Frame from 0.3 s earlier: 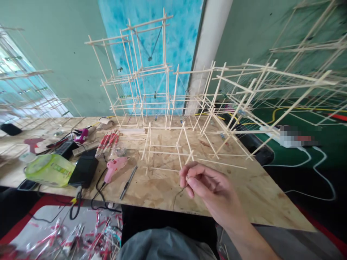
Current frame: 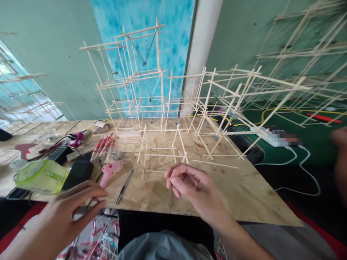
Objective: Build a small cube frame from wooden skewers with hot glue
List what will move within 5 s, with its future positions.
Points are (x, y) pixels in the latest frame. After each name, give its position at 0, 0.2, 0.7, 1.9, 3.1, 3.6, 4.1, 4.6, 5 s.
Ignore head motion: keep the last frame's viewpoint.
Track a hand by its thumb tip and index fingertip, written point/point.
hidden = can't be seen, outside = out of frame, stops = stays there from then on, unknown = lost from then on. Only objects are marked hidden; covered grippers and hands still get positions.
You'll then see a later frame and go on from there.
right hand: (170, 177)/(171, 182) (164, 178)/(166, 183) (161, 175)/(164, 179) (171, 174)/(169, 179) (249, 169)/(247, 169) (218, 189)/(211, 181) (167, 197)/(166, 202) (185, 204)/(183, 209) (186, 193)/(173, 194)

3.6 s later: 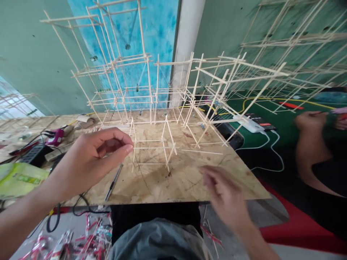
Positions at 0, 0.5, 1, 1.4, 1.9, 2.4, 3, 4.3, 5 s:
short piece of twine: hidden hidden hidden hidden (150, 182) (150, 187) (153, 185) (153, 184) (151, 190)
left hand: (133, 148)/(129, 151) (106, 141)/(105, 149) (85, 145)/(83, 158) (132, 177)/(131, 183) (153, 178)/(151, 182) (153, 177)/(150, 187) (153, 173)/(150, 181) (151, 172)/(150, 175) (152, 181)/(147, 177)
right hand: (204, 176)/(197, 169) (155, 189)/(155, 194) (173, 193)/(171, 198) (173, 185)/(161, 187) (156, 181)/(145, 175) (155, 180)/(155, 169) (153, 170)/(152, 175) (151, 173)/(151, 178) (147, 181)/(150, 184)

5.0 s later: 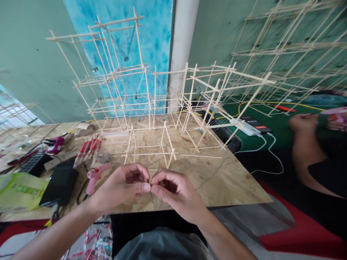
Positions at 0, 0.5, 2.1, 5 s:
short piece of twine: (152, 196) (160, 192) (155, 199) hidden
left hand: (153, 187)/(148, 184) (141, 174)/(144, 182) (146, 194)/(151, 184) unknown
right hand: (148, 187)/(152, 191) (157, 180)/(160, 185) (154, 187)/(157, 191) (161, 172)/(164, 175)

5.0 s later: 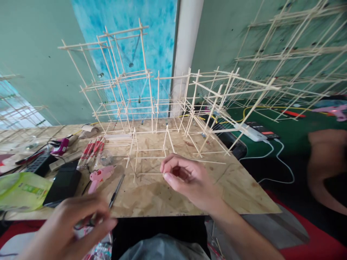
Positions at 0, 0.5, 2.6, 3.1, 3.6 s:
right hand: (162, 176)/(165, 179) (155, 175)/(159, 175) (151, 194)/(147, 202) (154, 201)/(152, 206) (155, 200)/(158, 207)

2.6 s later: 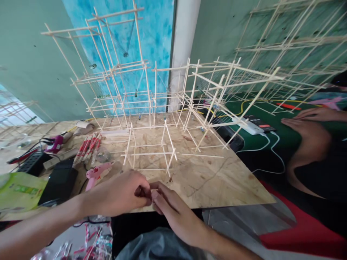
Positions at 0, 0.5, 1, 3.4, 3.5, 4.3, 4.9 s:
left hand: (147, 199)/(144, 204) (147, 199)/(146, 202) (142, 197)/(140, 199) (113, 152)/(100, 155) (113, 152)/(100, 156) (110, 148)/(103, 152) (102, 150)/(99, 150)
right hand: (150, 191)/(145, 199) (152, 198)/(151, 203) (154, 197)/(156, 204) (149, 204)/(150, 210) (149, 204)/(150, 210) (151, 204)/(151, 210) (151, 202)/(152, 208)

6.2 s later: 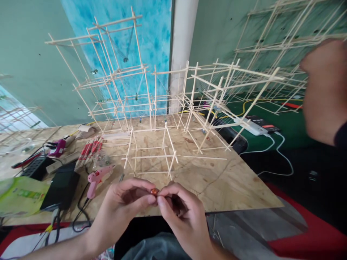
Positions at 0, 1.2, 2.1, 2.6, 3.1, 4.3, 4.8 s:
pink hot glue gun: (97, 178) (97, 178) (97, 178) (99, 177) hidden (114, 216) hidden
amber glass marble: (155, 192) (156, 198) (158, 199) stops
left hand: (158, 197)/(156, 190) (157, 203)/(151, 197) (130, 199)/(126, 215) (102, 183)/(96, 188) unknown

